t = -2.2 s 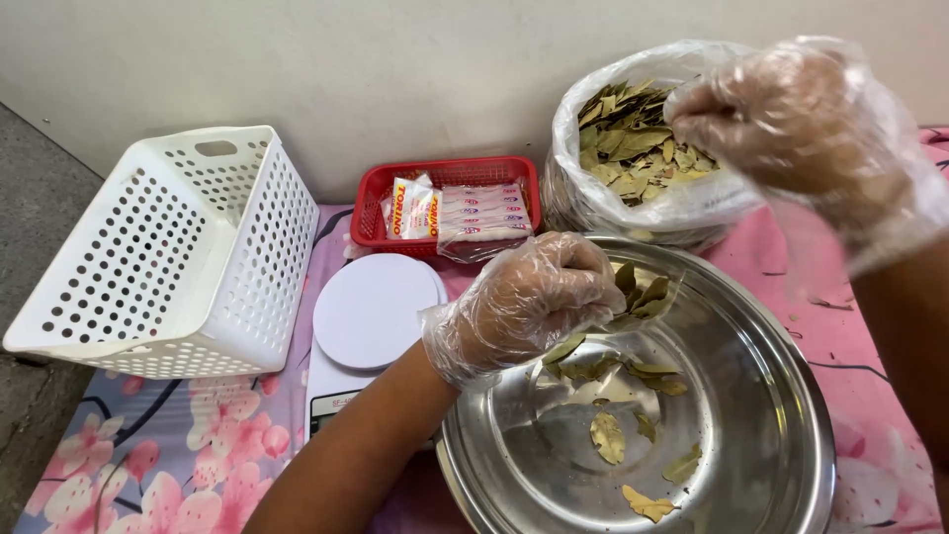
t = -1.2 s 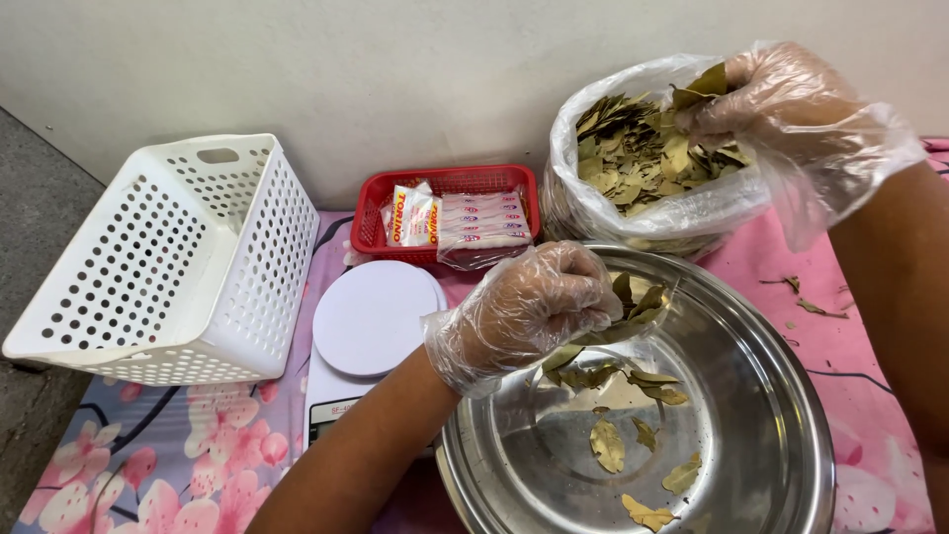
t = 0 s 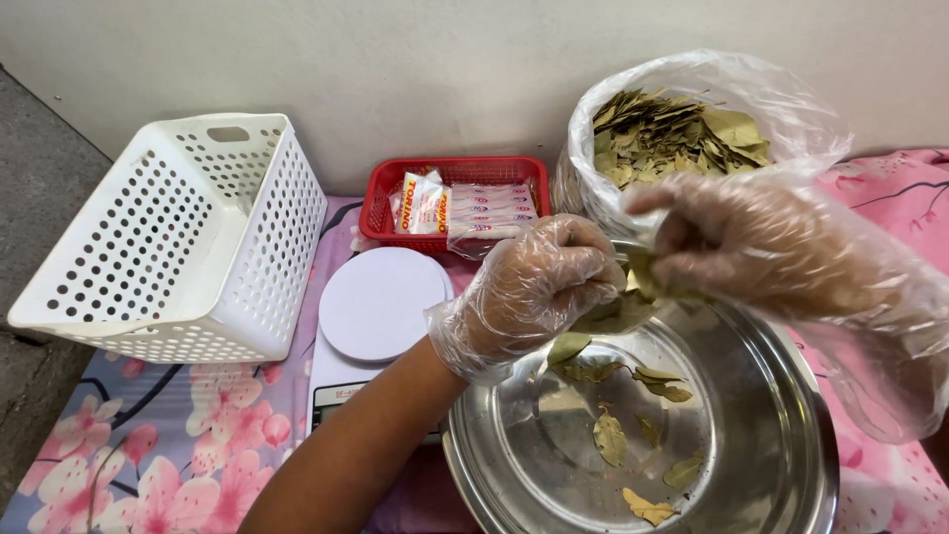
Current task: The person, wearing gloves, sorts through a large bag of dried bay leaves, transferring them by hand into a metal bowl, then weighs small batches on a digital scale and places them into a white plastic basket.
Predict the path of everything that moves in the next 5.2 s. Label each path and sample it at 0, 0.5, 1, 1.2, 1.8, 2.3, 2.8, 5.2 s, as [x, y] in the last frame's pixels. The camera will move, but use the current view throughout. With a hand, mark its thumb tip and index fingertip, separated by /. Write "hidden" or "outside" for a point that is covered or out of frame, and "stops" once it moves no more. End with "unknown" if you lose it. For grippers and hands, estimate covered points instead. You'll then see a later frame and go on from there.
small clear bag of bay leaves: [611, 311] [607, 319] [589, 317] [581, 315] [624, 348] [594, 387] [556, 408] [350, 319]
left hand: [616, 283]/[610, 286] [615, 285]/[620, 273] [598, 262]/[605, 262] [584, 244]/[586, 250] [598, 312]/[595, 307] [594, 309]/[574, 318] [572, 318]/[565, 331] [376, 378]/[327, 266]
right hand: [660, 280]/[627, 220] [640, 250]/[616, 249] [636, 287]/[625, 282] [648, 311]/[613, 279] [698, 323]/[669, 294] [675, 405]/[671, 379] [635, 413]/[626, 385] [731, 346]/[690, 293]

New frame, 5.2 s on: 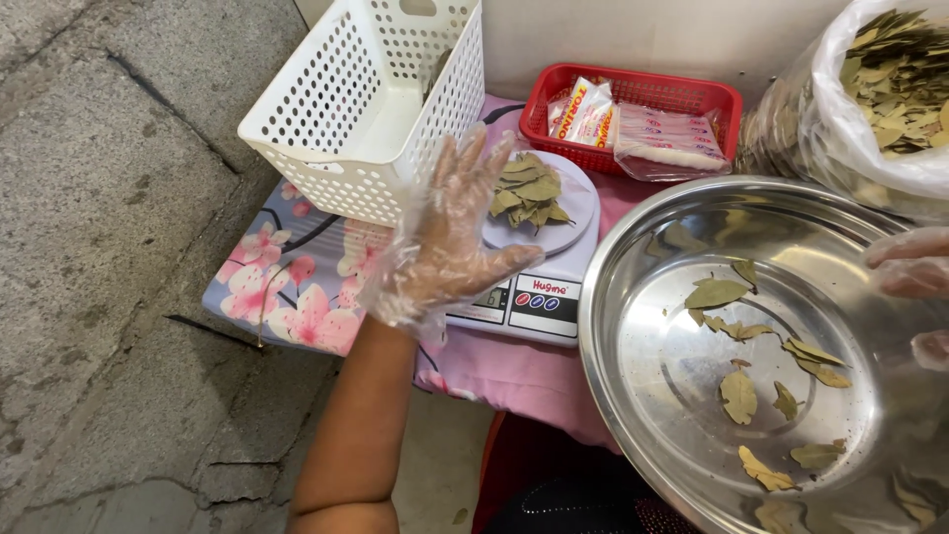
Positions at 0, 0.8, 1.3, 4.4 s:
small clear bag of bay leaves: [526, 193] [561, 192] [761, 271] [563, 187]
left hand: [541, 252]/[513, 138] [556, 153]/[558, 129] [746, 223]/[721, 229] [523, 154]/[519, 173]
right hand: [915, 348]/[882, 276] [909, 310]/[862, 264] [772, 294]/[735, 231] [724, 291]/[700, 222]

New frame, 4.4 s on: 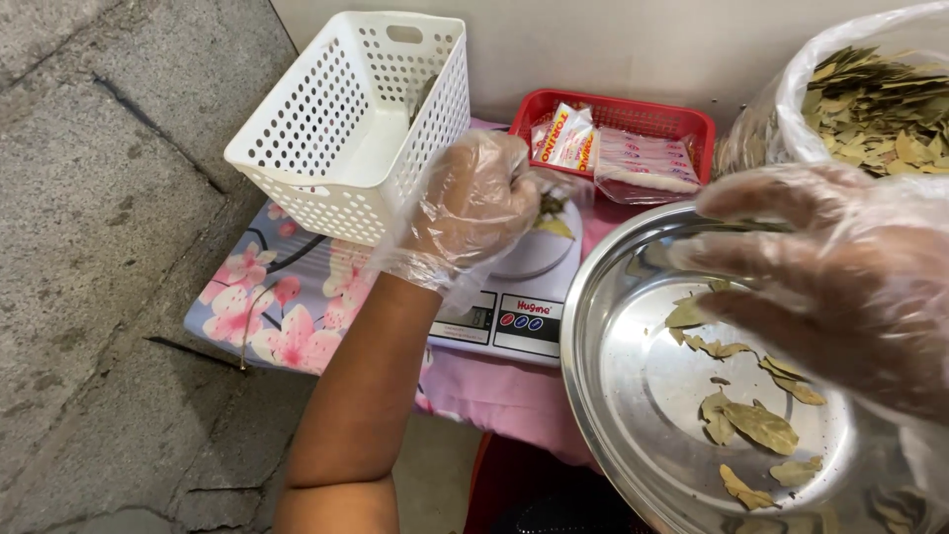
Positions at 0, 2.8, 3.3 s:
small clear bag of bay leaves: [549, 211] [518, 207] [775, 279]
left hand: [509, 178]/[505, 197] [502, 215]/[492, 179] [745, 212]/[738, 242]
right hand: [704, 314]/[678, 247] [880, 315]/[850, 244] [857, 321]/[810, 267]

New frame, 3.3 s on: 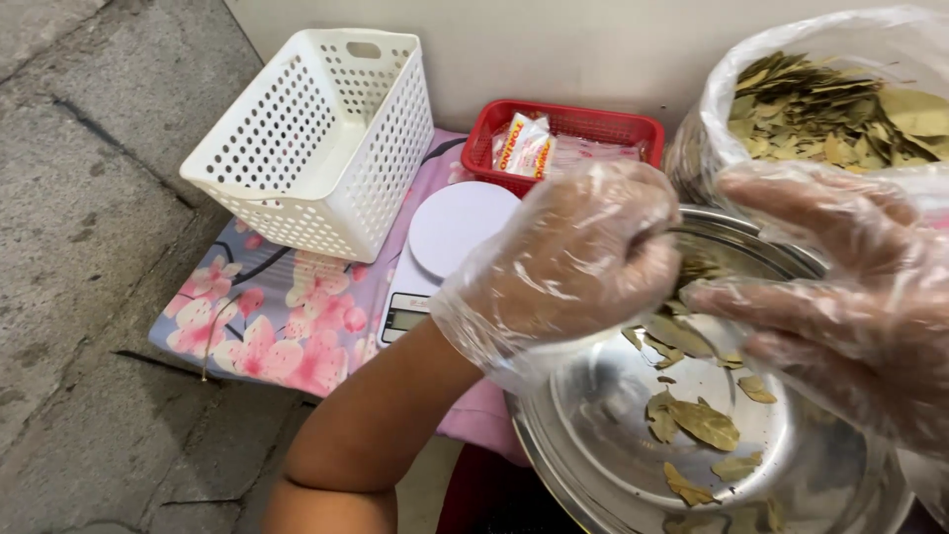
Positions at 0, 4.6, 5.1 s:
small clear bag of bay leaves: [685, 289] [359, 131] [368, 128]
left hand: [650, 227]/[647, 255] [322, 146]/[357, 115] [467, 124]/[449, 118]

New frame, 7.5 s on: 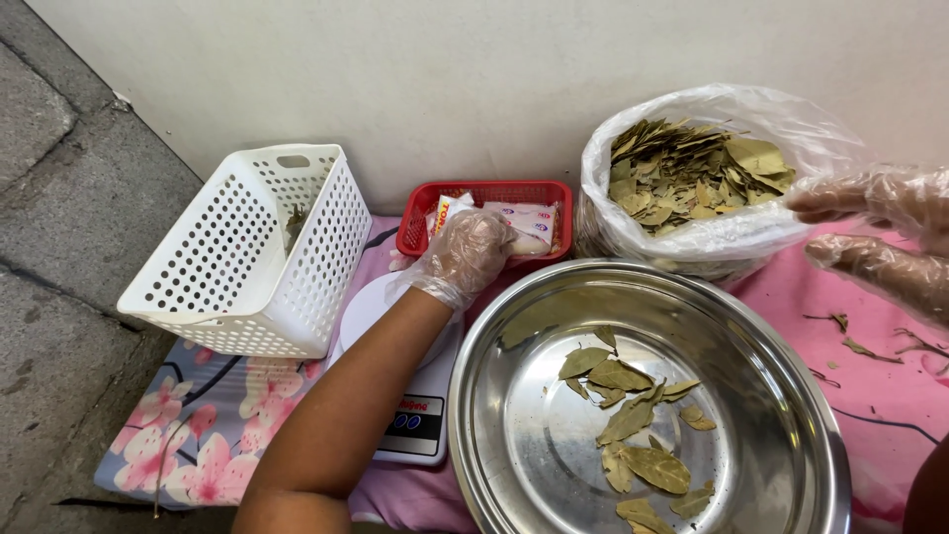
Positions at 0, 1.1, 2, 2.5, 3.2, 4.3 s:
empty small clear plastic bag: [522, 240] [609, 252] [669, 230] [680, 238] [636, 238] [624, 269]
left hand: [516, 244]/[506, 245] [580, 230]/[554, 211] [684, 341]/[683, 206] [640, 268]/[657, 228] [602, 246]/[586, 270] [595, 265]/[578, 283]

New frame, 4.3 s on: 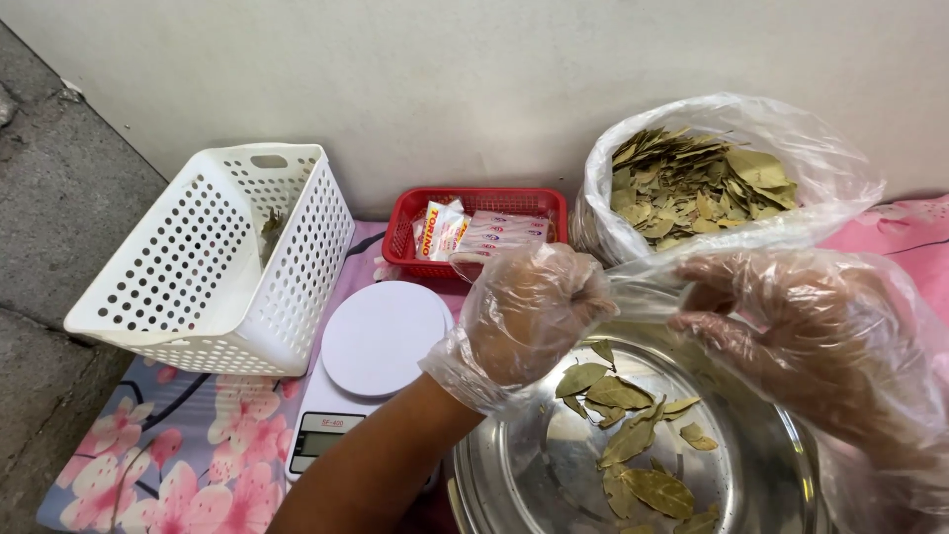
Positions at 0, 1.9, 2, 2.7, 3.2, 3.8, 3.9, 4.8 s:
empty small clear plastic bag: [641, 292] [652, 260] [653, 260] [651, 272] [636, 269] [618, 291] [620, 291] [612, 311]
left hand: [609, 287]/[591, 307] [571, 254]/[579, 278] [585, 265]/[582, 267] [627, 288]/[603, 288] [603, 264]/[600, 281] [599, 254]/[618, 272] [595, 242]/[614, 257] [630, 329]/[633, 198]
right hand: [689, 323]/[686, 268] [784, 264]/[763, 253] [769, 264]/[758, 248] [760, 270]/[737, 246] [700, 304]/[684, 266] [686, 331]/[637, 235] [677, 320]/[639, 222] [675, 352]/[627, 247]

